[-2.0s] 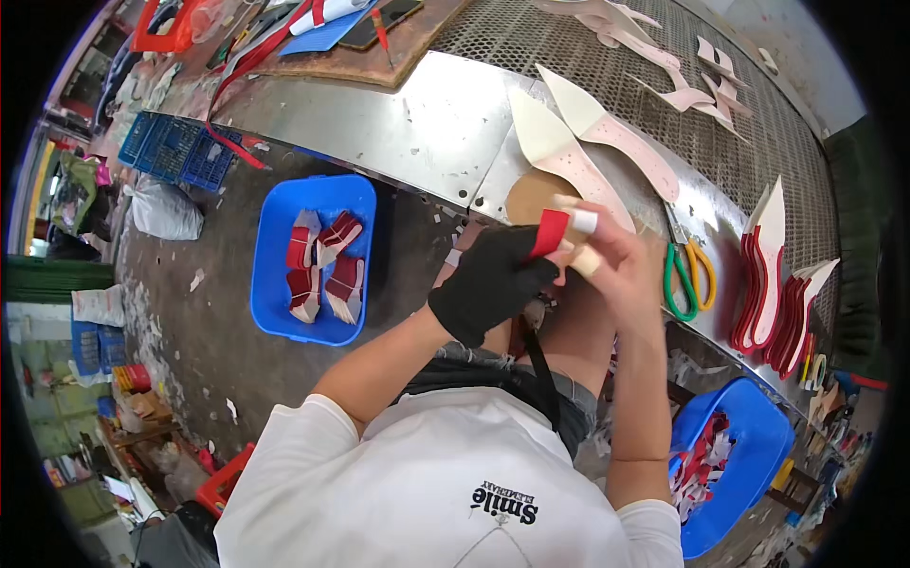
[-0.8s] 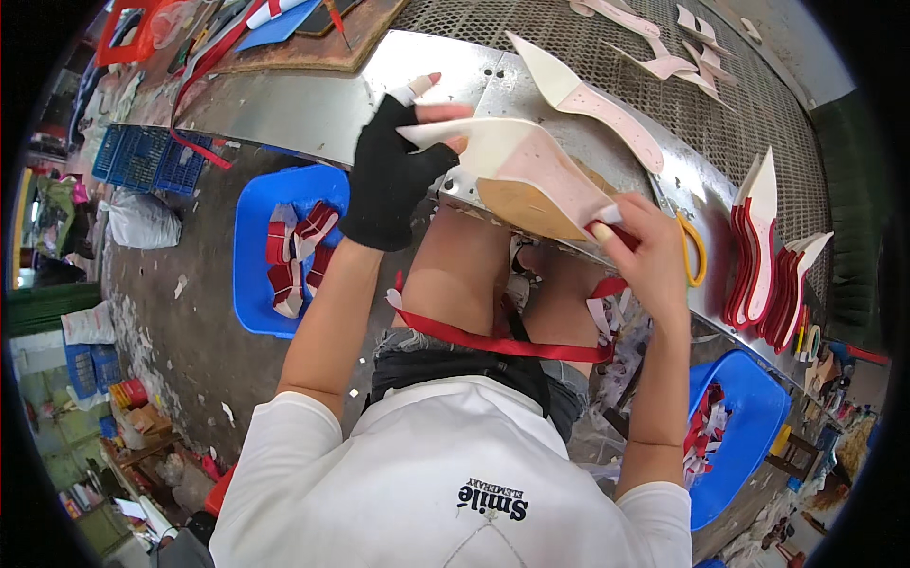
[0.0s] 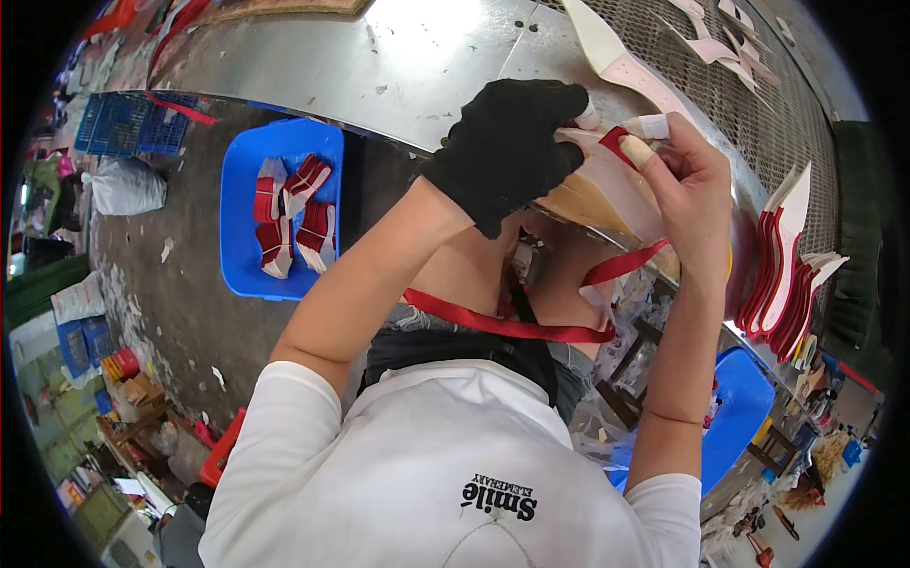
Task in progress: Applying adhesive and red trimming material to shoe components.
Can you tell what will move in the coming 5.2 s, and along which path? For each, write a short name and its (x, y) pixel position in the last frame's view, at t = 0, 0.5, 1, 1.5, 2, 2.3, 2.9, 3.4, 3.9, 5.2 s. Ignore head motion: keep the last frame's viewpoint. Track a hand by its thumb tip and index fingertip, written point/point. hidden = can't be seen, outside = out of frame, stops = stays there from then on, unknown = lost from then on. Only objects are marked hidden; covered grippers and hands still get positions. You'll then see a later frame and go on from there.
pink and cream pointed insole: (603, 173) (603, 179) (617, 185) (636, 215) (653, 239) (663, 250) (622, 291) (652, 280) (633, 262) (588, 259)
long red trim strip: (533, 331) (474, 315) (485, 319) (548, 298) (575, 293) (572, 301) (698, 284) (650, 264) (642, 283) (614, 261)
left hand: (584, 149)/(579, 112) (577, 154)/(592, 123) (581, 143)/(604, 130) (633, 180)/(663, 150) (621, 207)/(635, 192) (637, 233)/(651, 212) (611, 276)/(605, 251) (647, 207)/(641, 202) (645, 175)/(634, 184) (595, 206)/(597, 194)
right hand: (631, 148)/(634, 137) (620, 148)/(629, 137) (639, 185)/(641, 175) (653, 206)/(655, 197) (669, 247)/(682, 230) (665, 250)/(679, 244) (711, 305)/(702, 290) (638, 281)/(647, 265) (616, 272)/(628, 258) (672, 271)/(672, 240)

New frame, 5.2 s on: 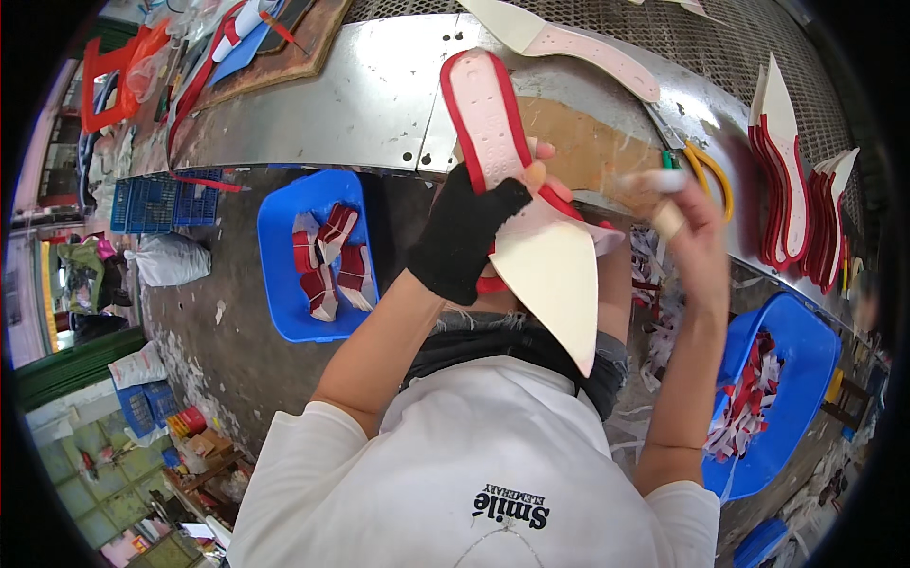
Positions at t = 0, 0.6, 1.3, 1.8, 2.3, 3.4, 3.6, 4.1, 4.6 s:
pink and cream pointed insole: (526, 213) (482, 200) (490, 191) (522, 189) (554, 182) (594, 227) (597, 232) (624, 219) (616, 230)
long red trim strip: (576, 216) (528, 166) hidden hidden (442, 211) stops
green and yellow scissors: (690, 165) (659, 282) (619, 252) (672, 202) stops
left hand: (532, 167)/(543, 158) (464, 157)/(501, 168) (474, 144)/(505, 149) (526, 151)/(525, 148) (581, 184)/(573, 169) (598, 219)/(581, 214) (601, 224)/(585, 209) (601, 212)/(614, 195) (596, 255)/(605, 169)
right hand: (650, 212)/(645, 182) (633, 323)/(653, 267) (599, 273)/(628, 254) (669, 211)/(632, 209) (590, 207)/(608, 219) (627, 133)/(634, 134) (606, 156)/(629, 100) (642, 125)/(648, 129) (673, 108)/(647, 134)

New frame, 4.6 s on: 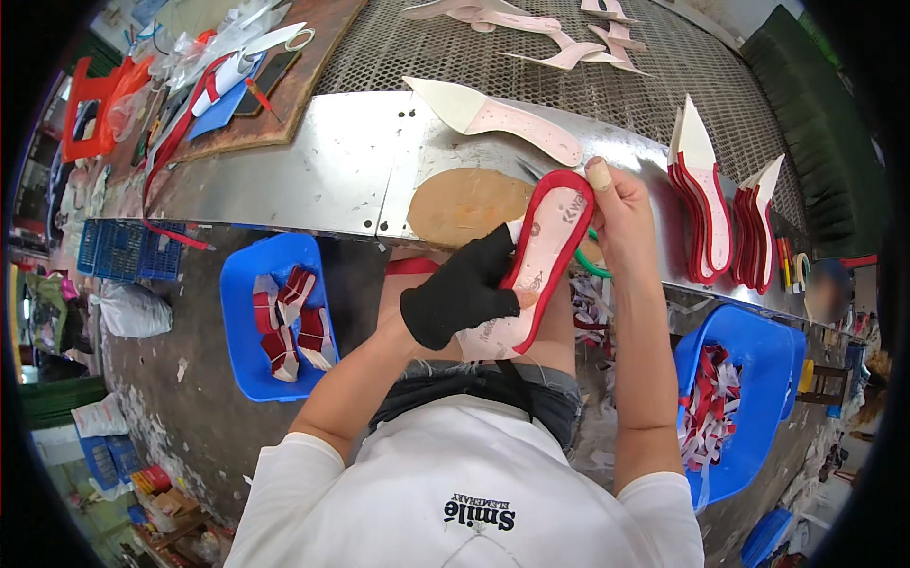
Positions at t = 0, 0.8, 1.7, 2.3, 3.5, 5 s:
pink and cream pointed insole: (537, 273) (537, 257) (530, 251) (710, 168) (704, 180) (704, 180)
pink and cream pointed insole: (499, 116) (499, 116) (499, 116) (499, 116) (451, 179) (465, 194)
long red trim strip: (411, 266) (411, 266) (411, 266) (501, 265) (495, 263) (453, 271)
left hand: (530, 297)/(534, 225) (514, 305)/(518, 280) (503, 292)/(502, 257) (461, 245)/(491, 219) (494, 265)/(513, 286) (462, 192)/(453, 166)
right hand: (587, 167)/(567, 192) (562, 192)/(601, 151) (614, 188)/(637, 136) (728, 204)/(728, 209) (551, 205)/(544, 184) (535, 186)/(531, 180)

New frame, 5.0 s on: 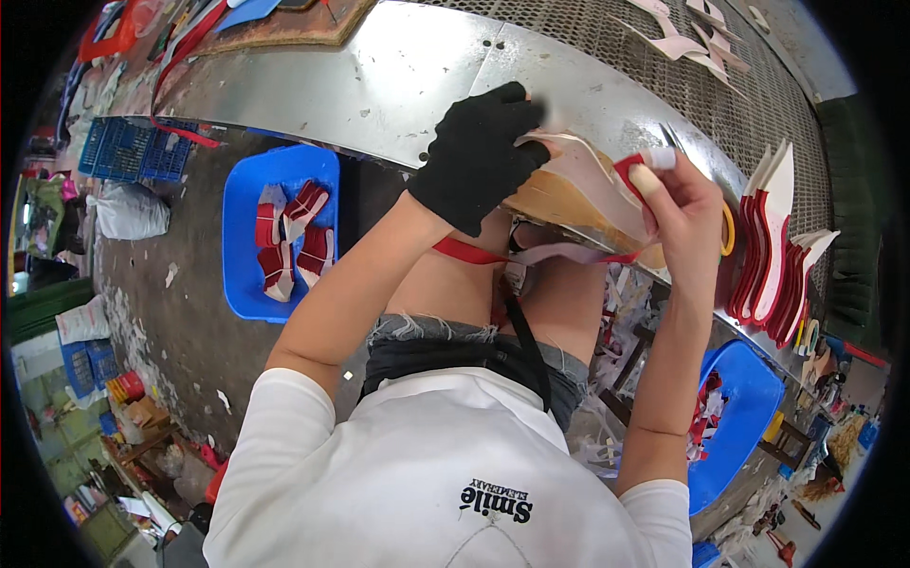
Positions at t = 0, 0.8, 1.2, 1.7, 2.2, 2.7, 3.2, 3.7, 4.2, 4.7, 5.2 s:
pink and cream pointed insole: (580, 163) (586, 177) (588, 180) (613, 205) (606, 200) (615, 215) (609, 252) (592, 237) (599, 237) (578, 232) (554, 216)
long red trim strip: (547, 253) (561, 245) (558, 245) (576, 259) (590, 268) (589, 268) (735, 260) (672, 235) (627, 224) (625, 250) (630, 250)
left hand: (549, 151)/(548, 119) (551, 153)/(565, 134) (552, 147)/(576, 133) (617, 180)/(631, 148) (599, 182)/(607, 158) (619, 209)/(625, 185) (569, 276)/(579, 220) (617, 191)/(615, 192) (607, 171)/(603, 162) (592, 143)/(591, 154) (585, 195)/(590, 184)
right hand: (635, 175)/(631, 165) (595, 152)/(602, 147) (607, 175)/(614, 167) (640, 190)/(636, 175) (648, 233)/(657, 214) (645, 222)/(656, 212) (778, 258)/(769, 248) (668, 263)/(666, 258) (614, 246)/(626, 233) (607, 236)/(617, 229) (628, 262)/(627, 235)

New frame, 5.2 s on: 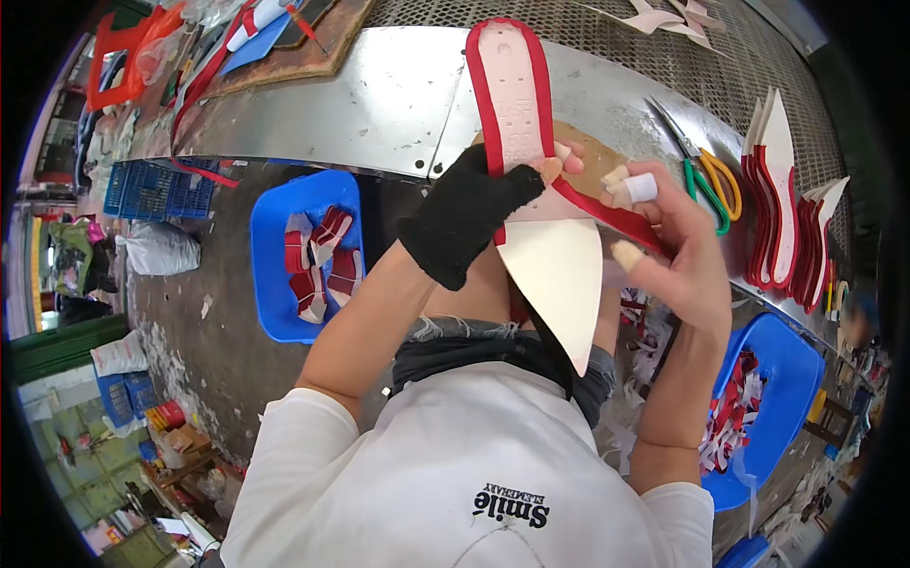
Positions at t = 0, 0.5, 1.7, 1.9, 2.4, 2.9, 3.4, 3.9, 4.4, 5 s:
pink and cream pointed insole: (533, 196) (531, 198) (502, 185) (511, 194) (546, 191) (576, 228) (588, 227) (589, 251) (557, 216) (600, 209)
long red trim strip: (619, 220) (587, 206) (549, 154) hidden hidden hidden hidden hidden hidden hidden
green and yellow scissors: (701, 173) (701, 173) (585, 263) (640, 247) (654, 185) stops
left hand: (559, 171)/(567, 162) (541, 158)/(552, 162) (471, 143)/(509, 150) (503, 145)/(520, 149) (583, 190)/(566, 178) (582, 199)/(578, 196) (592, 220)/(586, 224) (578, 201)/(617, 247) (569, 199)/(562, 151) (561, 265)/(572, 229)
right hand: (617, 231)/(610, 204) (612, 230)/(604, 208) (560, 292)/(587, 266) (622, 252)/(648, 237) (595, 225)/(601, 238) (606, 161)/(613, 188) (614, 129)/(610, 125) (685, 99)/(598, 92) (580, 217)/(583, 211) (668, 117)/(670, 105)

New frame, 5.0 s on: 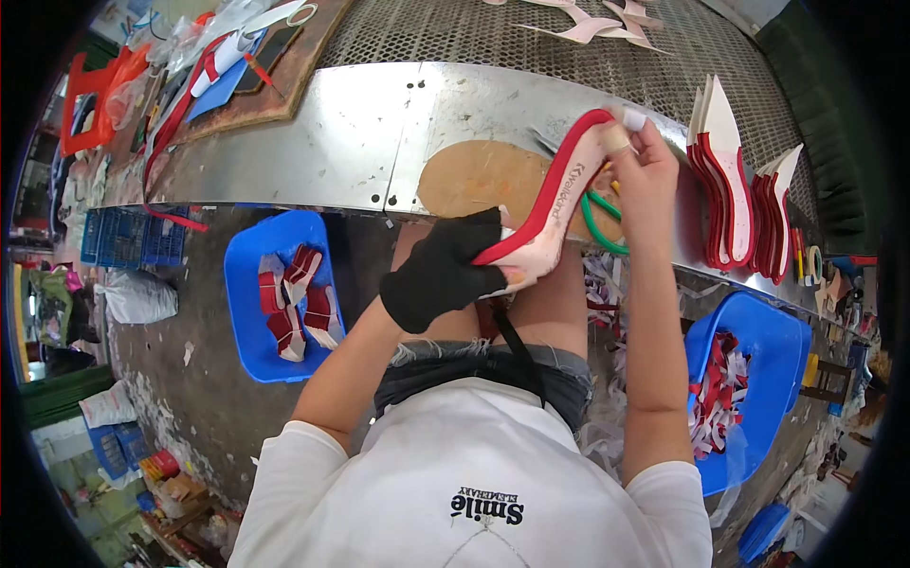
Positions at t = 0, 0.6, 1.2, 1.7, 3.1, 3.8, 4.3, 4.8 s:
pink and cream pointed insole: (547, 220) (552, 229) (527, 259) (731, 159) (703, 167) (696, 150) stops
long red trim strip: hidden hidden (484, 323) (424, 297) hidden (432, 300) stops
small stack of red-trimmed insoles: (771, 216) (771, 216) (771, 216) (771, 216) (756, 180) (758, 193) stops
left hand: (515, 278)/(522, 243) (507, 283)/(513, 236) (479, 262)/(554, 251) (328, 272)/(353, 283) (536, 287)/(545, 274) (275, 12)/(268, 10) (306, 27)/(299, 22) outside
right hand: (601, 123)/(605, 111) (579, 138)/(601, 112) (599, 242)/(600, 212) (731, 191)/(728, 194) (701, 219)/(744, 174) (717, 214)/(750, 184) (708, 211)/(748, 185) (712, 222)/(746, 212)

